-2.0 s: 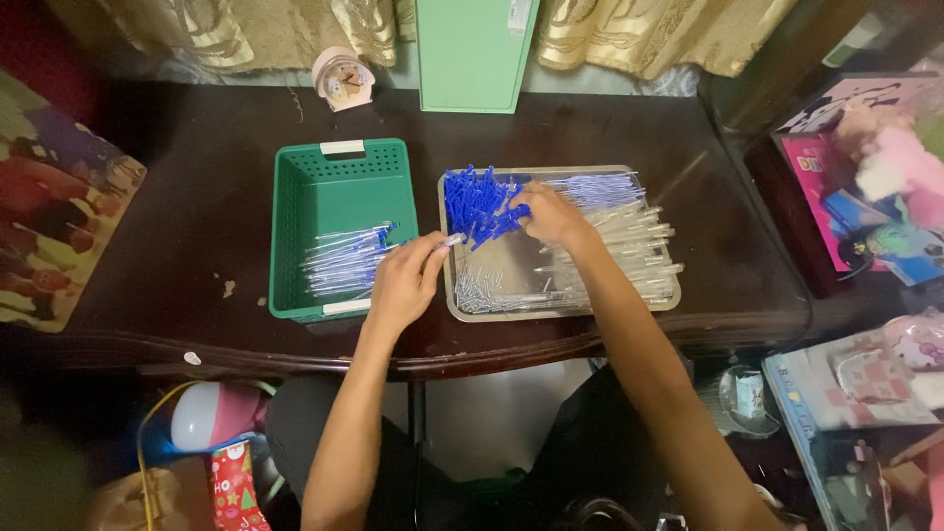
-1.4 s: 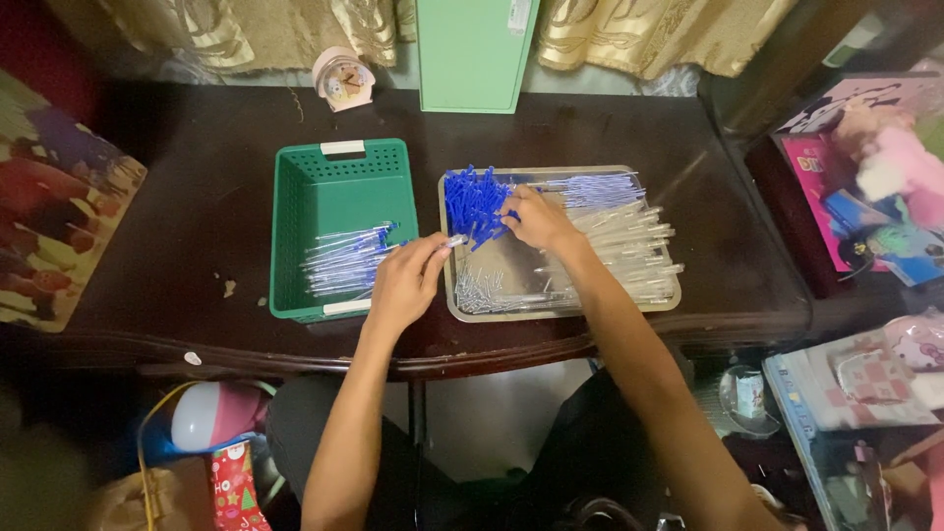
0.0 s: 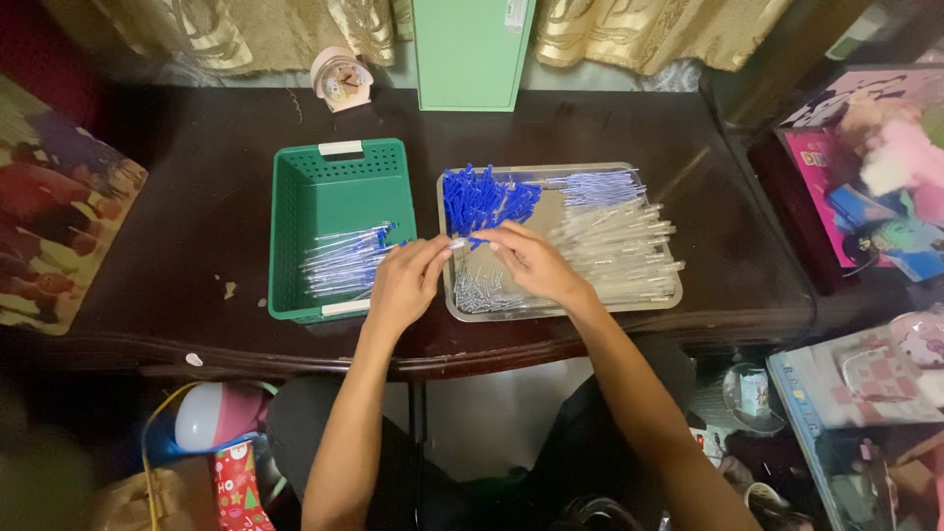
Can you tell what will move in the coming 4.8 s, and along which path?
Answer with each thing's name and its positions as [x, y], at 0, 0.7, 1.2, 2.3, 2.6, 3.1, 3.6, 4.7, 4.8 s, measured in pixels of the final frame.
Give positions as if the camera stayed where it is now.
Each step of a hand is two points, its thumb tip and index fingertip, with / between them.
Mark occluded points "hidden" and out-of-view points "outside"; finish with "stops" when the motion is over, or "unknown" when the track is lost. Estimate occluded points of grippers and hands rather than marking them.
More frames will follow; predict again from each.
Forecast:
clear pen barrel: [451, 245] [456, 252] [458, 258] [408, 235] [359, 243] [366, 258] hidden hidden hidden
blue pen clicker: [475, 240] [477, 248] [471, 257] [428, 228] [381, 234] hidden hidden hidden hidden
left hand: [450, 254]/[454, 246] [455, 258]/[460, 248] [456, 265]/[465, 255] [419, 242]/[420, 234] [357, 253]/[362, 251] [357, 273]/[361, 272] [349, 280]/[355, 268] [598, 267]/[603, 248] [604, 265]/[608, 247]
right hand: [494, 245]/[473, 235] [494, 255]/[476, 247] [479, 262]/[467, 252] [496, 246]/[493, 219] [512, 234]/[509, 213] [513, 234]/[510, 217] [525, 226]/[521, 211] [625, 192]/[622, 195] [624, 193]/[623, 196]

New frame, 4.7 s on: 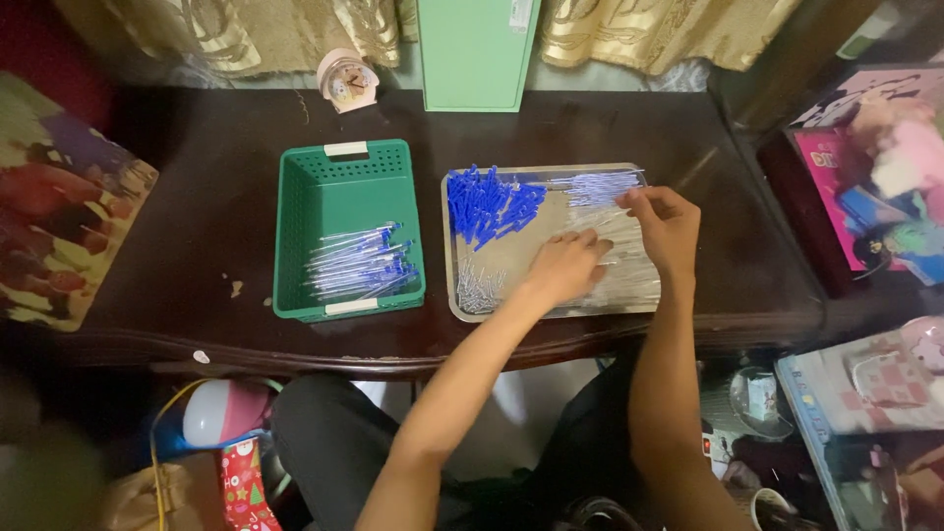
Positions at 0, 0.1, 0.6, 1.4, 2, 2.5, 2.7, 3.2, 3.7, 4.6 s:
clear pen barrel: hidden hidden hidden [607, 238] [556, 216] [421, 216] [407, 210] [416, 220] [432, 232] [459, 249]
small metal spring: hidden hidden hidden hidden hidden hidden hidden hidden [487, 282] [492, 254]
left hand: [601, 267]/[607, 248] [608, 265]/[612, 247] [605, 262]/[612, 252] [608, 257]/[606, 251] [551, 250]/[562, 229] [414, 245]/[429, 247] [401, 241]/[414, 239] [415, 230]/[420, 213] [428, 240]/[436, 228] [459, 252]/[468, 249]
right hand: [629, 191]/[626, 195] [627, 193]/[627, 195] [621, 196]/[622, 197] [624, 196]/[624, 196] [645, 184]/[644, 192] [539, 239]/[534, 227] [515, 270]/[504, 251] [493, 290]/[486, 277] [491, 290]/[488, 286] [499, 259]/[489, 254]

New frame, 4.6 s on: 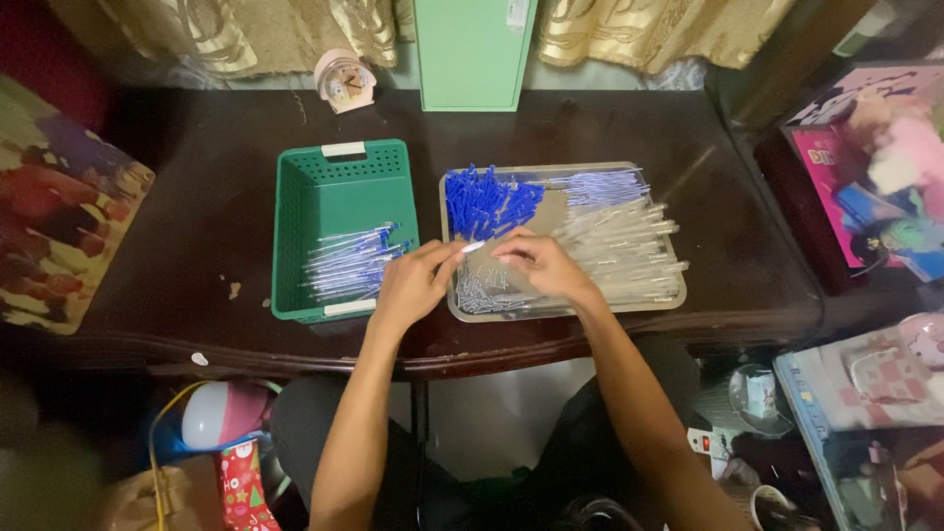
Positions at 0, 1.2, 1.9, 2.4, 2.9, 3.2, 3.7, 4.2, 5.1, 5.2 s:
small metal spring: [494, 255] [485, 246] [484, 246] [477, 243] hidden hidden hidden hidden hidden hidden
thin pen ink refill: hidden hidden hidden hidden hidden hidden hidden [585, 171] [529, 221] [516, 233]
right hand: [501, 260]/[491, 255] [494, 247]/[491, 237] [490, 247]/[484, 235] [483, 254]/[479, 232] [483, 257]/[476, 230] [518, 211]/[513, 194] [592, 177]/[590, 175] [593, 180]/[591, 177] [535, 228]/[530, 224] [524, 238]/[517, 236]

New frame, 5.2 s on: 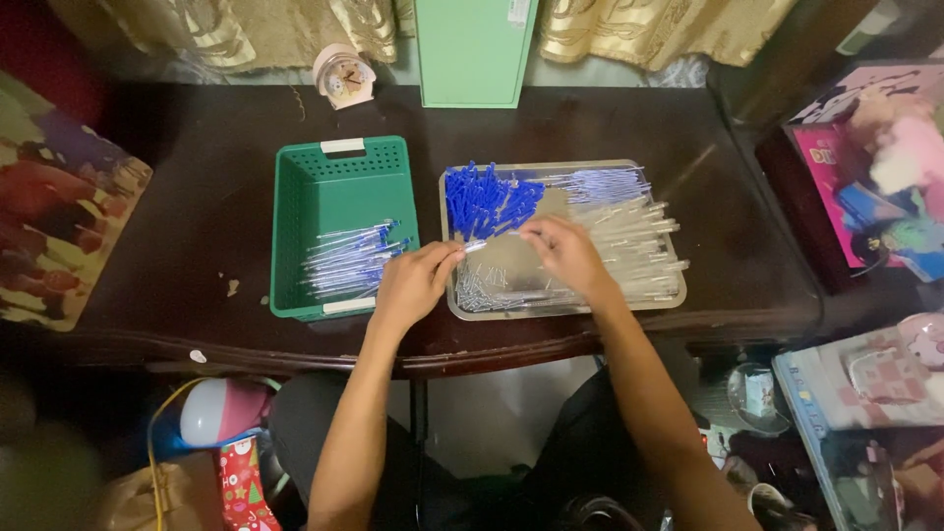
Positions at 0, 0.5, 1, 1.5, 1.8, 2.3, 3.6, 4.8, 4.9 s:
clear pen barrel: [465, 249] [465, 249] [465, 249] [465, 250] [466, 251] [459, 250] [443, 229] [451, 233] [450, 233]
thin pen ink refill: [516, 232] [497, 240] [492, 241] [494, 241] [487, 245] hidden hidden hidden hidden
left hand: [462, 254]/[464, 253] [462, 253]/[467, 252] [463, 255]/[469, 251] [463, 256]/[471, 250] [464, 256]/[471, 251] [462, 256]/[470, 250] [437, 238]/[442, 231] [447, 242]/[451, 235] [447, 242]/[451, 236]
right hand: [524, 237]/[517, 234] [508, 246]/[496, 244] [504, 251]/[488, 249] [516, 245]/[493, 243] [511, 248]/[490, 246] [486, 259]/[464, 249] [508, 224]/[501, 213] stops

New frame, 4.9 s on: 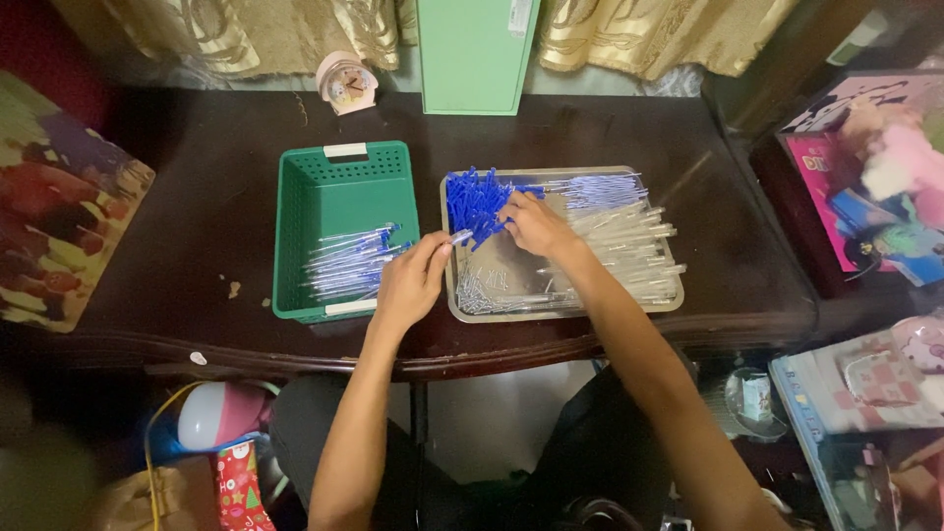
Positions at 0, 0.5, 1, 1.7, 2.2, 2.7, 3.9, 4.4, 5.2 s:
clear pen barrel: [453, 239] [455, 240] [461, 245] [463, 248] [463, 248] [464, 250] [465, 251] [469, 257] [467, 259]
blue pen clicker: hidden [504, 220] [509, 229] [489, 241] [490, 243] [493, 244] [501, 247] [499, 253] [483, 256]
left hand: [449, 248]/[453, 242] [450, 248]/[454, 240] [457, 252]/[462, 246] [459, 255]/[467, 246] [459, 256]/[466, 247] [458, 257]/[469, 246] [458, 259]/[469, 251] [464, 263]/[474, 257] [463, 262]/[465, 259]
right hand: [506, 227]/[507, 224] [508, 223]/[507, 219] [512, 243]/[507, 218] [503, 244]/[488, 237] [500, 241]/[491, 235] [495, 245]/[489, 239] [497, 250]/[491, 239] [493, 256]/[486, 244] [491, 259]/[488, 249]

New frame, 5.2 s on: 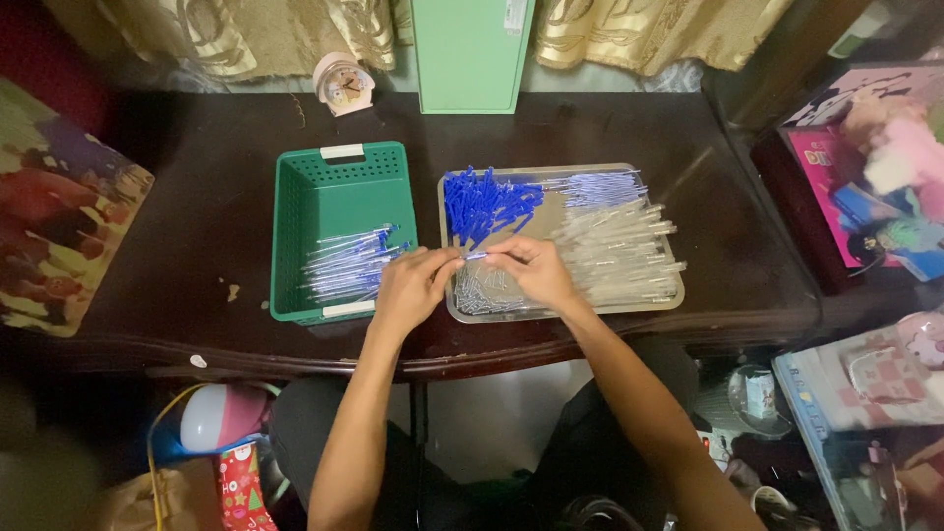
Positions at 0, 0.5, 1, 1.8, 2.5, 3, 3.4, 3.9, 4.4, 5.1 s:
clear pen barrel: [465, 258] [459, 258] [367, 228] [370, 255] hidden hidden hidden hidden hidden hidden
blue pen clicker: [481, 255] [476, 254] [390, 221] [395, 249] hidden hidden hidden hidden hidden hidden
left hand: [460, 261]/[463, 258] [465, 265]/[464, 255] [375, 234]/[376, 230] [364, 272]/[363, 267] [357, 273]/[365, 263] [358, 270]/[365, 254] [449, 235]/[461, 222] [603, 262]/[606, 244] [592, 251]/[603, 242] [608, 243]/[611, 240]
right hand: [488, 259]/[486, 248] [487, 256]/[484, 244] [497, 248]/[493, 226] [499, 247]/[492, 236] [504, 245]/[498, 235] [551, 210]/[548, 213] [618, 182]/[609, 194] [669, 175]/[657, 187] stops

